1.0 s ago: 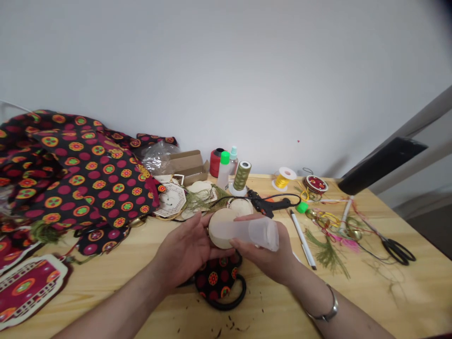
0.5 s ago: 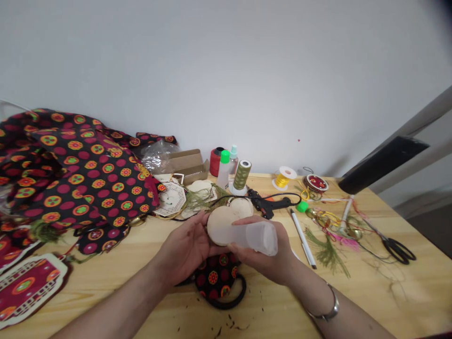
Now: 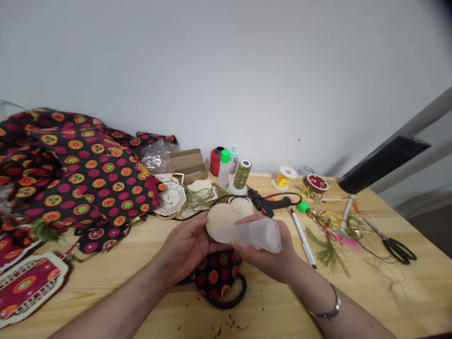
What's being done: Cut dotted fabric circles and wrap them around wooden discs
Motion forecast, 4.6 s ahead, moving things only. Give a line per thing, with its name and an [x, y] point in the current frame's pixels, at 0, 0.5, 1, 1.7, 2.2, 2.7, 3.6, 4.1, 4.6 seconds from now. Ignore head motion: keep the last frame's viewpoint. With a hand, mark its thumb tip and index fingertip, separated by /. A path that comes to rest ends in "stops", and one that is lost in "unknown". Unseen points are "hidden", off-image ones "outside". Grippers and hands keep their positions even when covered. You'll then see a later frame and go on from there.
round wooden disc: [221, 222] [220, 221] [217, 216] [217, 216] [225, 228] [227, 229] [227, 232] [227, 229] [224, 224]
translucent plastic glue bottle: [251, 234] [252, 234] [257, 228] [267, 216] [257, 226] [264, 217] [256, 226] [264, 217] [300, 193]
left hand: [213, 217]/[227, 211] [211, 217]/[223, 209] [206, 211]/[218, 204] [206, 210]/[217, 203] [218, 222]/[230, 213] [218, 224]/[231, 214] [219, 223]/[233, 215] [219, 223]/[232, 214] [214, 220]/[225, 211]
right hand: [233, 247]/[236, 228] [234, 247]/[237, 231] [239, 236]/[242, 228] [250, 220]/[253, 218] [240, 235]/[243, 216] [246, 221]/[251, 212] [239, 233]/[243, 215] [247, 221]/[254, 213] [281, 196]/[291, 175]

